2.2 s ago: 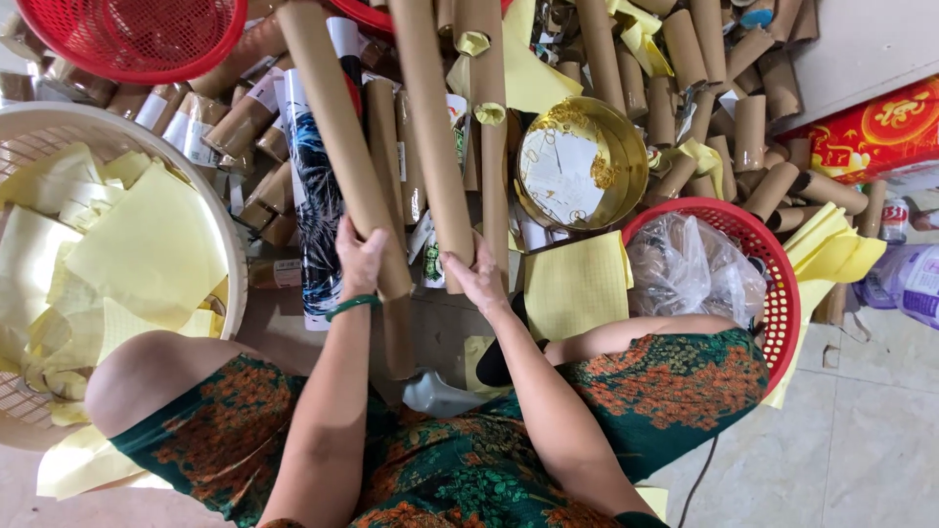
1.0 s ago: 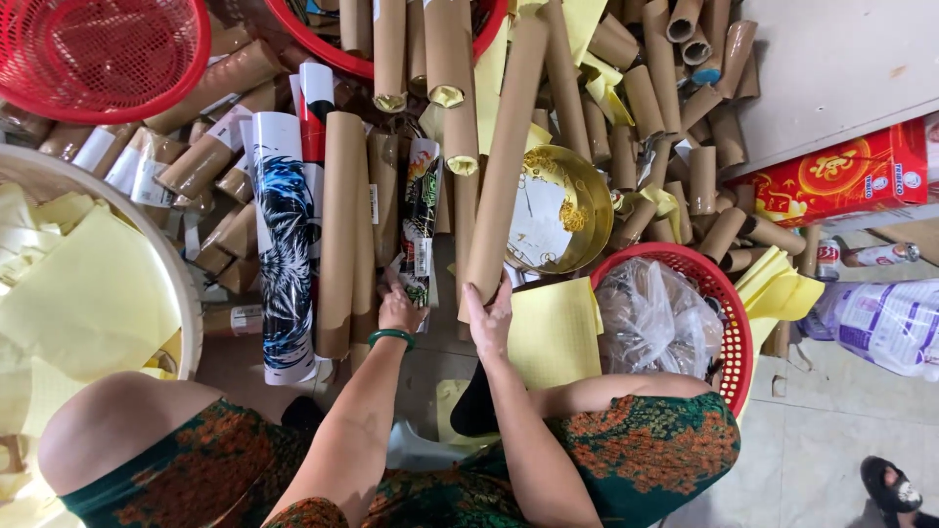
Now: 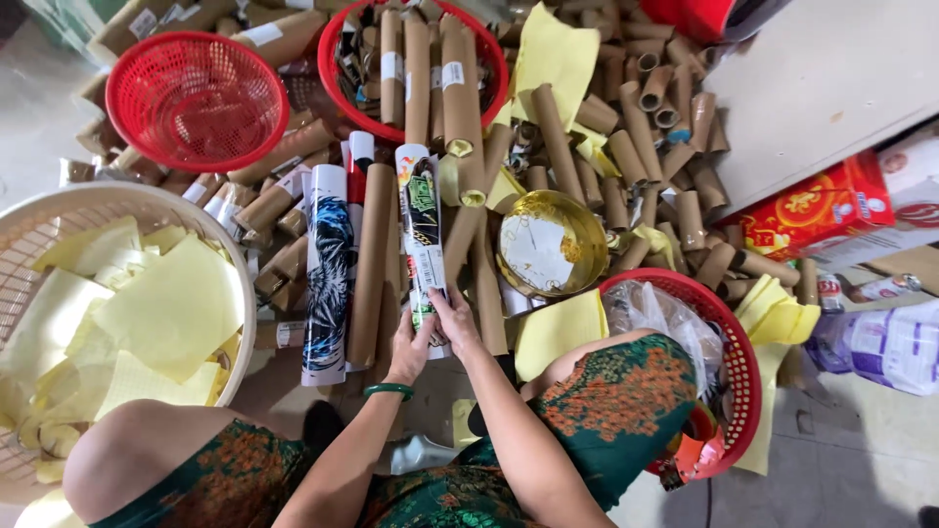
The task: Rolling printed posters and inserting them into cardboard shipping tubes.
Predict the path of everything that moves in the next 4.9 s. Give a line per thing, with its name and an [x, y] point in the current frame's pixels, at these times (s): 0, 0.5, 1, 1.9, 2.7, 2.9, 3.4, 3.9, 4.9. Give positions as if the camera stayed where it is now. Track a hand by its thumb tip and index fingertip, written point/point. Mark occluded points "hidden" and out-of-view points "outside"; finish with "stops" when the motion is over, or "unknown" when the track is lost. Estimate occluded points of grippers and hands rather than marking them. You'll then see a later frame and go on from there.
rolled poster with flame and rooster print: [423, 249] [425, 217] [421, 204] [431, 193] [428, 219] [428, 216] [417, 178] [437, 159] [390, 228]
white shipping label: [428, 268] [432, 246] [425, 236] [435, 231] [429, 241] [430, 234] [421, 202] hidden hidden
left hand: [436, 322]/[425, 308] [419, 296]/[415, 280] [405, 279]/[404, 268] [413, 279]/[404, 259] [410, 282]/[408, 271] [398, 279]/[395, 269] [371, 275]/[373, 268] [380, 269]/[380, 264] [387, 246]/[397, 243]
right hand: [432, 292]/[434, 284] [423, 282]/[424, 270] [417, 272]/[422, 257] [423, 266]/[437, 242] [417, 279]/[435, 254] [411, 281]/[430, 252] [407, 255]/[433, 218] [435, 206]/[458, 180] [430, 301]/[424, 294]

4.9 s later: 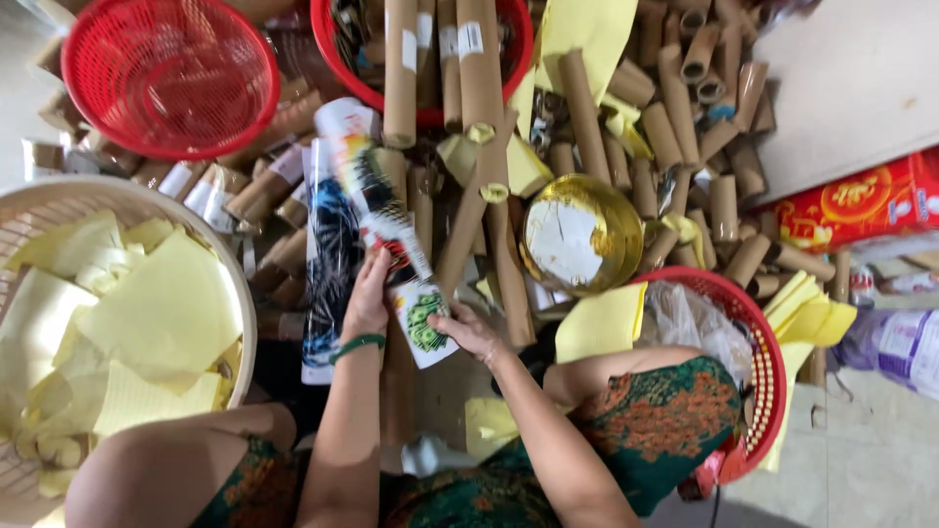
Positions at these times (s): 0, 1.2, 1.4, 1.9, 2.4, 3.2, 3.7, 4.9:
wide brown cardboard tube: [390, 183] [390, 183] [390, 183] [390, 183] [390, 183] [390, 183] hidden [379, 231]
long brown cardboard tube: [508, 271] [478, 258] [469, 253] [445, 264] [465, 222] [481, 244] stops
rolled poster with flame and rooster print: [387, 235] [374, 263] [395, 280] [400, 297] [361, 269] [428, 234] [455, 222] [464, 238]
yellow paper sheet: hidden hidden hidden hidden [412, 146] [412, 146] [407, 139] [237, 214]
left hand: [384, 250]/[396, 244] [385, 285]/[381, 275] [403, 293]/[399, 284] [405, 298]/[406, 296] [370, 285]/[365, 279] [389, 249]/[401, 244] [385, 180]/[380, 174] [383, 308]/[344, 279]
right hand: [433, 313]/[426, 300] [478, 292]/[499, 282] [456, 313]/[485, 297] [430, 382]/[426, 357] [443, 357]/[446, 321] [417, 288]/[432, 257] [437, 270]/[455, 243] [444, 282]/[463, 255]

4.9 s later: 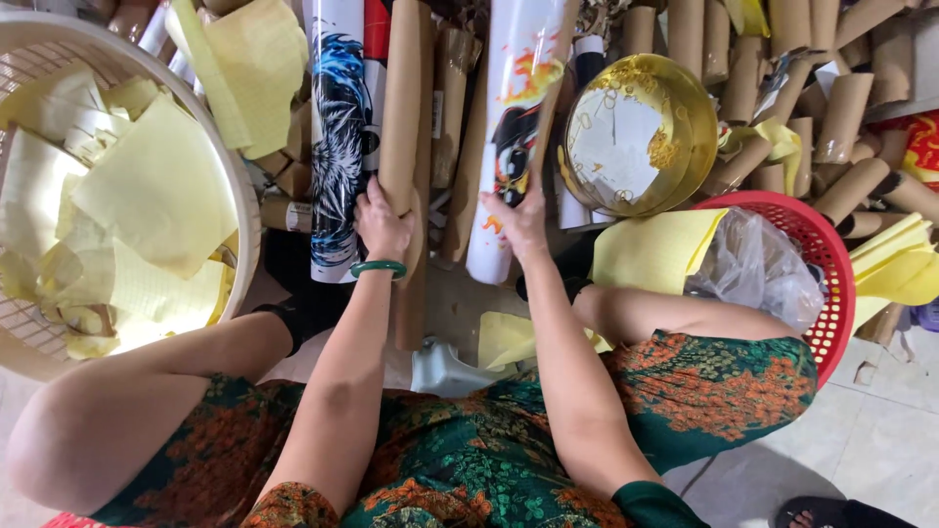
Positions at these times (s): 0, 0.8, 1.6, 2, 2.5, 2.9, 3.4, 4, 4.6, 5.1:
wide brown cardboard tube: [403, 125] [426, 157] stops
rolled poster with flame and rooster print: [514, 139] [460, 165] [496, 166] [498, 154] [472, 164] [370, 130] [382, 149] stops
white shipping label: hidden hidden [467, 226] [483, 212] [460, 210] [454, 194] [429, 170] [431, 176] [434, 182] [471, 199]
left hand: [409, 211]/[366, 173] [441, 200]/[440, 187] [473, 257]/[469, 217] [475, 254]/[485, 214] [460, 256]/[466, 218] [410, 214]/[348, 164] [419, 165]/[427, 156] [426, 169]/[436, 165] [429, 173]/[439, 168] [448, 194]/[428, 168]
right hand: [482, 194]/[509, 161] [471, 195]/[465, 185] [467, 199]/[492, 146] [486, 212]/[489, 164] [472, 206]/[475, 182] [473, 183]/[470, 177] [489, 182]/[478, 183] [480, 199]/[476, 206] stops

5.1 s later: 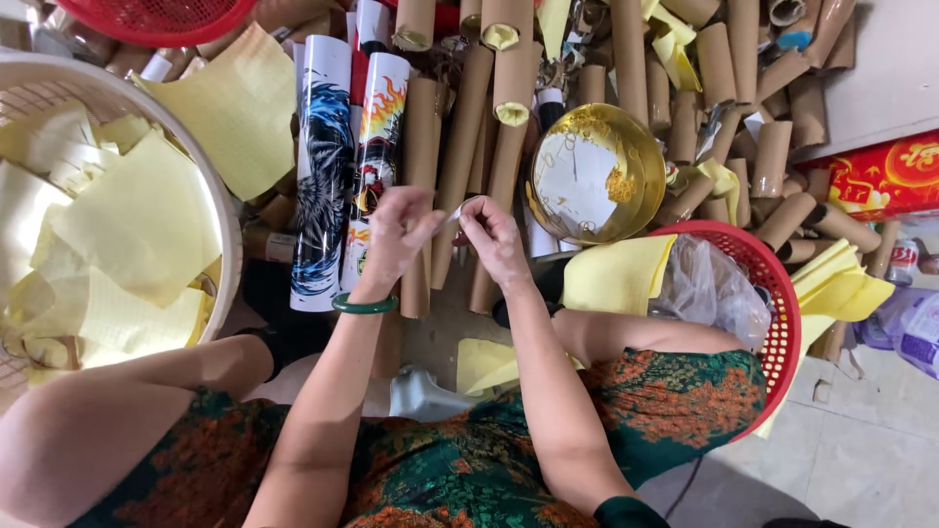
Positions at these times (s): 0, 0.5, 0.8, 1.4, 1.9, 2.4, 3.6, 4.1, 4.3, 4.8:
wide brown cardboard tube: [418, 176] [418, 176] [418, 176] [418, 176] [418, 176] [404, 169] [452, 270] stops
rolled poster with flame and rooster print: [374, 172] [374, 172] [374, 172] [374, 172] [374, 172] [374, 172] [406, 192] [450, 198] [465, 223] [516, 272]
white shipping label: [452, 216] [450, 222] [478, 201] [449, 206] [426, 228] [426, 224] hidden hidden hidden hidden
left hand: [431, 210]/[413, 186] [445, 223]/[442, 220] [368, 200]/[375, 201] [466, 252]/[466, 240] [430, 257]/[422, 239] [431, 257]/[396, 223] [421, 242]/[413, 205] [428, 200]/[448, 200] [441, 223]/[457, 223] [490, 295]/[502, 268]
right hand: [463, 220]/[461, 223] [458, 223]/[463, 220] [517, 211]/[519, 215] [468, 207]/[472, 224] [441, 230]/[439, 221] [436, 221]/[442, 219] [429, 200]/[429, 189] [480, 197]/[489, 194] [517, 199]/[519, 203] [624, 171]/[626, 174]

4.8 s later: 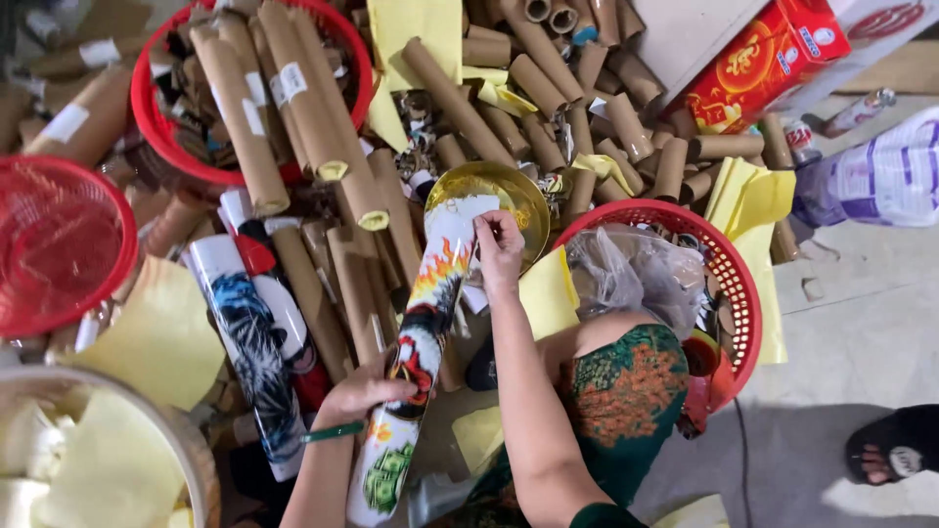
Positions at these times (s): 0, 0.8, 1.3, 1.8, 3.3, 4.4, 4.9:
rolled poster with flame and rooster print: [415, 359] [280, 251] [221, 320] [148, 322] [123, 321] [308, 252] [120, 363]
left hand: [410, 389]/[423, 353] [217, 224]/[266, 217] [151, 277]/[236, 246] [84, 327]/[149, 251] [142, 327]/[188, 304] [305, 302]/[237, 282] [124, 337]/[72, 322]
right hand: [476, 219]/[478, 221] [423, 297]/[411, 294] [292, 445]/[256, 434] [297, 442]/[296, 425] [375, 408]/[348, 398] [444, 341]/[426, 322] [473, 313]/[433, 304]

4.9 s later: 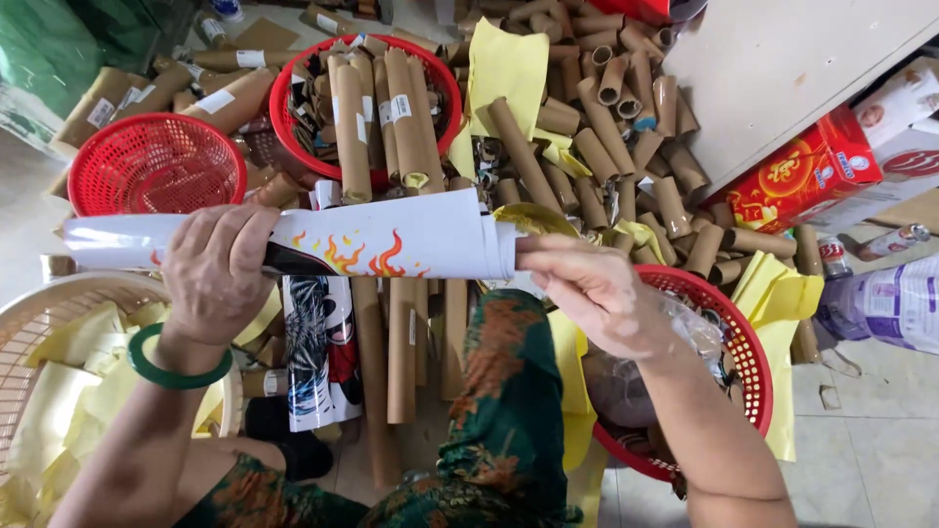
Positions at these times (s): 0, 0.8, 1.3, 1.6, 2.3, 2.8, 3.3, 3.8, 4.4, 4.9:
rolled poster with flame and rooster print: [293, 242] [405, 269] [467, 273] [450, 312] [379, 372] [389, 355] [359, 339] [312, 312] [414, 426] [366, 414]
long folded yellow paper sheet: [572, 374] [572, 374] [572, 374] [572, 374] [572, 374] [482, 328] [472, 300] [575, 270] [421, 339] [151, 339]
left hand: [276, 239]/[267, 208] [411, 263]/[442, 242] [447, 271]/[483, 243] [424, 352]/[437, 297] [388, 416]/[377, 385] [402, 378]/[392, 381] [368, 368]/[368, 365] [308, 399]/[341, 324] [419, 443]/[412, 406] [417, 406]/[410, 390]
right hand: [544, 272]/[518, 257] [596, 385]/[568, 358] [663, 383]/[641, 364] [628, 348]/[608, 350] [445, 322]/[439, 307] [490, 342]/[469, 321] [538, 293]/[531, 291] [672, 218]/[665, 220] [514, 345]/[511, 305] [285, 310]/[285, 302]

